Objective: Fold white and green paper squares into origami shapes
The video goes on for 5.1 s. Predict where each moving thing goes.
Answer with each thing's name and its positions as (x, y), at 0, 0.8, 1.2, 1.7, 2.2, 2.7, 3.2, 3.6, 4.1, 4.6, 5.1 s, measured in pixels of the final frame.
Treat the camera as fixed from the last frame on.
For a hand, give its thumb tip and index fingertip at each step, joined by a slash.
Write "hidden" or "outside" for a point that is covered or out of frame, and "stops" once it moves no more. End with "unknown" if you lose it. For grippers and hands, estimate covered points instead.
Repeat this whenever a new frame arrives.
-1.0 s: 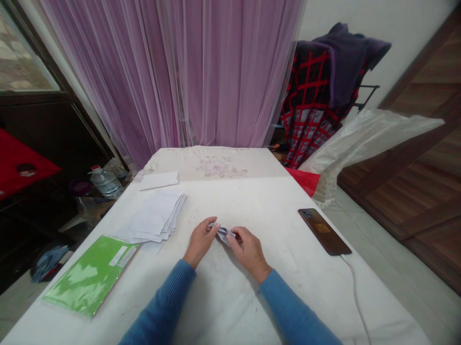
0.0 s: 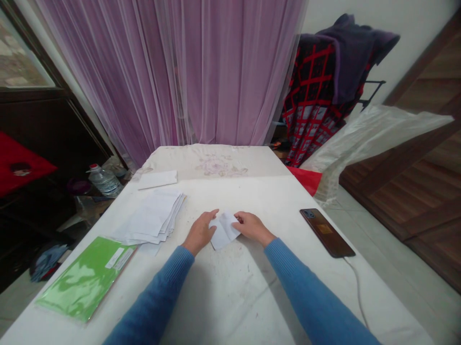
left hand: (212, 228)/(218, 211) (228, 244)/(230, 233) (225, 239)/(229, 229) (225, 242)/(227, 231) (225, 240)/(227, 228) (226, 238)/(228, 224) (226, 226)/(226, 219) (222, 224)/(226, 218) (223, 220)/(225, 217) (231, 232)/(231, 222) (226, 223)/(225, 217)
right hand: (234, 224)/(231, 222) (232, 222)/(227, 221) (232, 226)/(226, 224) (230, 233)/(226, 226) (233, 235)/(229, 227) (230, 235)/(226, 225) (234, 230)/(231, 229) (231, 229)/(228, 221) (237, 232)/(233, 225) stops

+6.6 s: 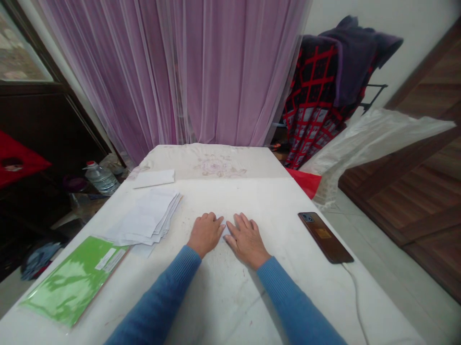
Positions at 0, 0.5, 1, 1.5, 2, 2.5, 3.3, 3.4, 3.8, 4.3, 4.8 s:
left hand: (224, 225)/(223, 219) (214, 232)/(204, 218) (207, 231)/(206, 225) (208, 231)/(216, 223) (212, 234)/(218, 230) (212, 234)/(219, 228) (217, 229)/(221, 221) (216, 228)/(220, 220) (210, 230)/(218, 221) (202, 242)/(209, 232) (210, 247)/(214, 230)
right hand: (226, 236)/(227, 223) (233, 234)/(230, 228) (228, 239)/(223, 229) stops

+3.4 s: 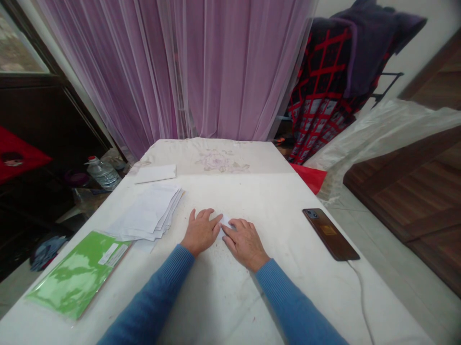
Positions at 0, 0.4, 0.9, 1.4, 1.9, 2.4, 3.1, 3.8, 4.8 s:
left hand: (218, 224)/(223, 216) (212, 226)/(220, 217) (204, 238)/(211, 228) (212, 243)/(216, 226) (219, 239)/(222, 229) (218, 236)/(221, 228) (219, 238)/(221, 229) (208, 232)/(211, 233) (211, 231)/(214, 224)
right hand: (225, 236)/(221, 227) (226, 237)/(222, 228) (225, 237)/(222, 228) (225, 241)/(224, 226) (229, 240)/(226, 223) (229, 238)/(225, 228) (224, 227)/(220, 219) (221, 228)/(220, 215) (221, 230)/(219, 216)

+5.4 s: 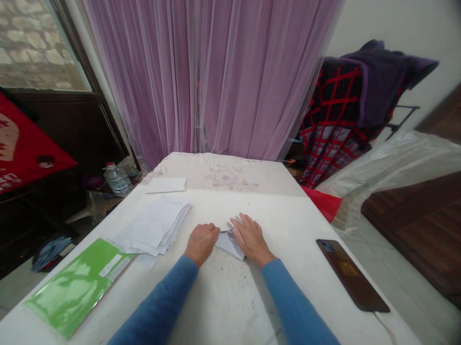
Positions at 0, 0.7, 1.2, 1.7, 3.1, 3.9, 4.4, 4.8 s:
folded white origami paper: (228, 243) (224, 239) (221, 236) (219, 238) (224, 239) stops
left hand: (216, 234)/(216, 237) (216, 245)/(224, 235) (219, 248)/(224, 237) (214, 255)/(219, 239) (214, 246)/(219, 236) (213, 236)/(210, 238) (212, 233)/(207, 238) (212, 237)/(222, 233)
right hand: (235, 233)/(232, 222) (232, 243)/(228, 235) (226, 235)/(221, 222) (223, 241)/(220, 226) (232, 250)/(228, 241) (236, 235)/(236, 240) (235, 231)/(239, 237) (235, 231)/(239, 237)

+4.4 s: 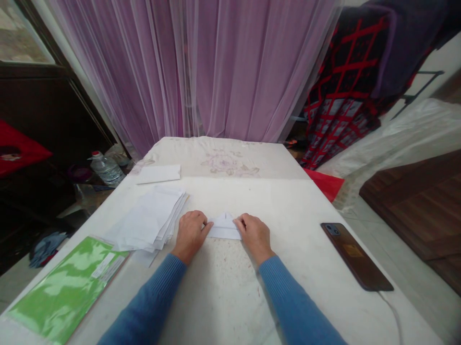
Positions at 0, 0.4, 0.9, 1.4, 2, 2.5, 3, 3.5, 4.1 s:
left hand: (211, 222)/(206, 227) (212, 226)/(222, 222) (216, 234)/(225, 227) (212, 234)/(220, 228) (207, 230)/(209, 230) (218, 237)/(222, 226) (211, 230)/(213, 226) (214, 223)/(212, 225) (214, 224)/(214, 225)
right hand: (236, 218)/(240, 224) (236, 218)/(240, 223) (232, 230)/(228, 224) (231, 240)/(229, 226) (236, 238)/(238, 227) (228, 241)/(227, 226) (240, 235)/(238, 230) (248, 229)/(245, 225) (240, 223)/(239, 225)

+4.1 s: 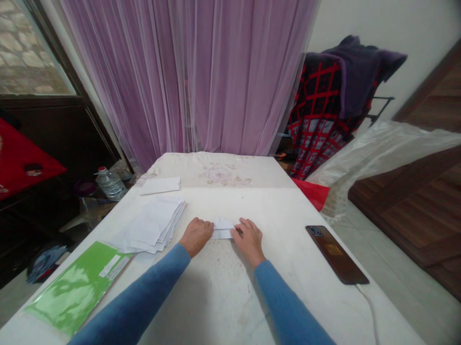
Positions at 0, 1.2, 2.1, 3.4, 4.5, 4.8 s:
folded white origami paper: (223, 229) (221, 229) (216, 236) (216, 239) (211, 239) (210, 240)
left hand: (210, 229)/(210, 231) (214, 241)/(218, 231) (203, 237)/(209, 238) (205, 242)/(208, 242) (203, 252)/(207, 246) (203, 251)/(208, 247)
right hand: (234, 228)/(233, 230) (220, 239)/(218, 240) (230, 237)/(224, 238) (228, 246)/(222, 243) (210, 248)/(208, 234) (210, 250)/(206, 239)

